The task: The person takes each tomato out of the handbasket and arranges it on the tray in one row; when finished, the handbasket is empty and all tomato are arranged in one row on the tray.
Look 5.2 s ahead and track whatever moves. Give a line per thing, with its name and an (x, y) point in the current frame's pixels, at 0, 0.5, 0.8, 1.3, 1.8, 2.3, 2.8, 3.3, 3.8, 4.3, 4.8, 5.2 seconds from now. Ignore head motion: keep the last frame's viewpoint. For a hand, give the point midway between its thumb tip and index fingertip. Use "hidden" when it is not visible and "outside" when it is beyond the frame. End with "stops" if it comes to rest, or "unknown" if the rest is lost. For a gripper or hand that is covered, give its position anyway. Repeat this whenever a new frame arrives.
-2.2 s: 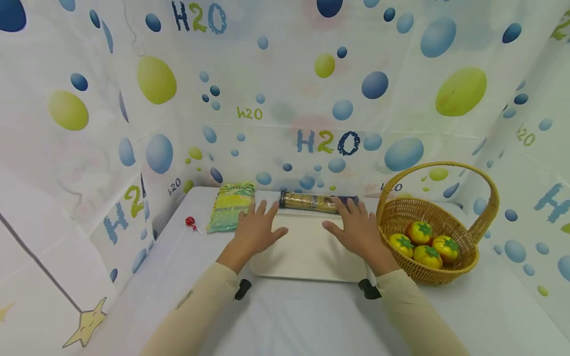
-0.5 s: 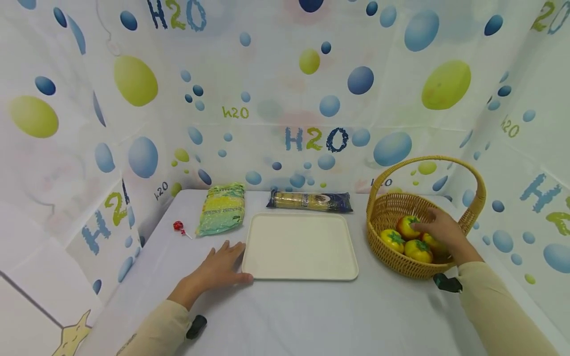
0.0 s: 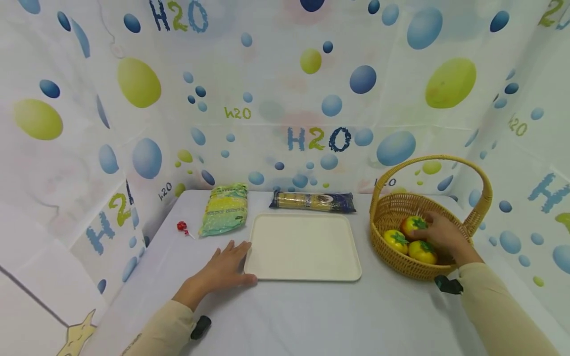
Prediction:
yellow-red tomato with green top: (413, 227) (414, 226) (416, 223) (420, 220) (416, 221) (382, 215) (318, 218) (273, 244) (262, 254) stops
right hand: (409, 223) (408, 225) (412, 220) (417, 216) (413, 216) (376, 211) (311, 213) (266, 239) (254, 250) (252, 252) (252, 251) (256, 249)

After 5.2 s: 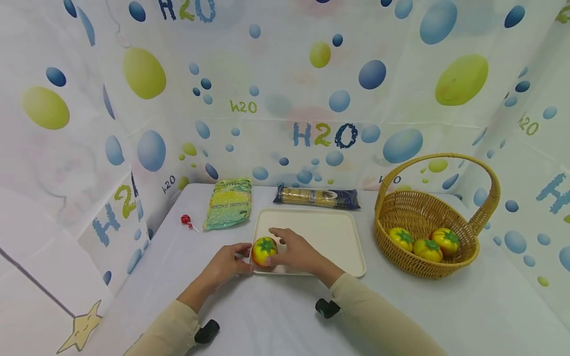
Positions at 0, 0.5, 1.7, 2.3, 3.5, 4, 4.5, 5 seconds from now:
yellow-red tomato with green top: (400, 239) (400, 239) (400, 239) (401, 239) (404, 228) (406, 221) (391, 219) (358, 218)
right hand: (261, 244) (330, 233) (401, 224) (393, 233) (398, 222) (401, 216) (387, 213) (352, 212)

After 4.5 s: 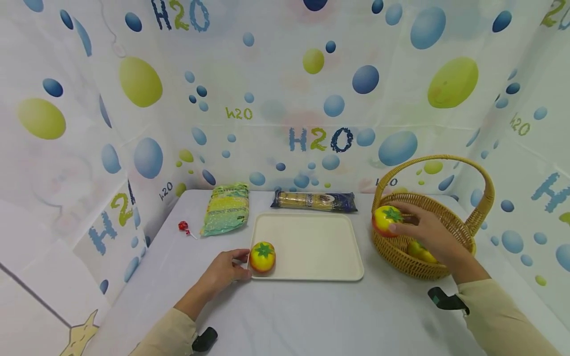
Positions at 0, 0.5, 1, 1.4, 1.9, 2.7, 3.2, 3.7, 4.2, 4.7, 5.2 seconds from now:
yellow-red tomato with green top: (387, 221) (354, 220) (308, 234) (294, 251) (290, 258) stops
right hand: (383, 215) (348, 215) (301, 228) (285, 244) (282, 251) (281, 254) (283, 252) (316, 241) (387, 222) (435, 217) (443, 224)

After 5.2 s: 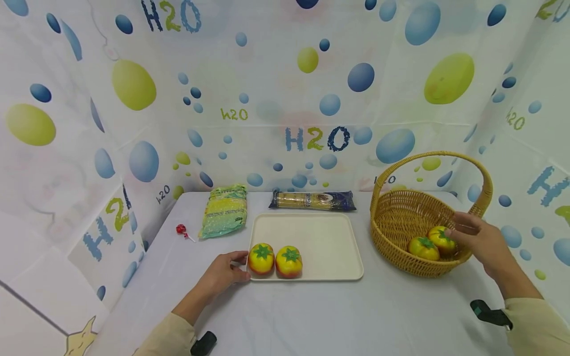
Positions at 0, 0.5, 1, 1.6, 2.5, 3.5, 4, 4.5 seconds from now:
yellow-red tomato with green top: (442, 239) (442, 239) (443, 239) (441, 238) (440, 239) (443, 226) (441, 221) (433, 217)
right hand: (443, 221) (442, 226) (434, 227) (432, 232) (431, 235) (435, 220) (433, 214) (424, 208)

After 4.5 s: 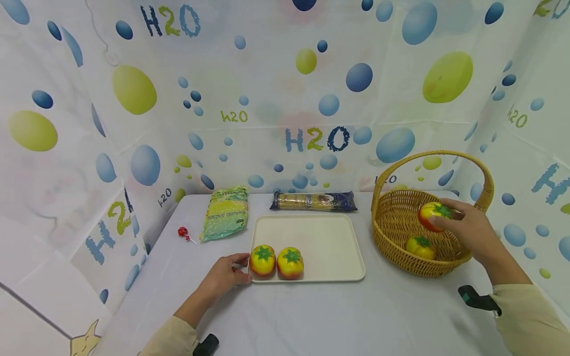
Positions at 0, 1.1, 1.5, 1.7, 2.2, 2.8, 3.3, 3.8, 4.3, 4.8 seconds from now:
yellow-red tomato with green top: (434, 217) (383, 218) (356, 229) (342, 239) (323, 259) (319, 263) stops
right hand: (426, 208) (376, 211) (346, 223) (333, 234) (312, 252) (308, 257) (307, 258) (307, 256) (315, 253) (377, 229)

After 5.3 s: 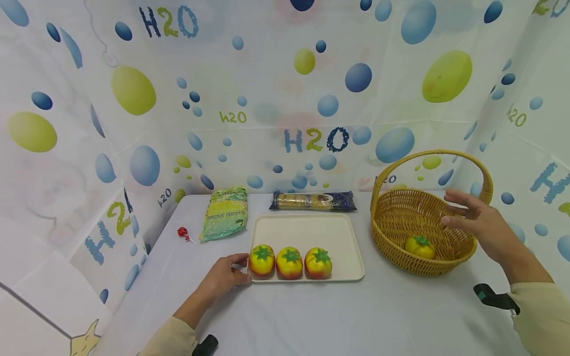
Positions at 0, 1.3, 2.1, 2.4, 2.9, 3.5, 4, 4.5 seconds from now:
yellow-red tomato with green top: (419, 247) (419, 247) (419, 248) (419, 246) (422, 233) (413, 217) (393, 215) (362, 227)
right hand: (436, 202) (414, 235) (409, 245) (410, 243) (413, 226) (408, 210) (386, 211) (354, 223)

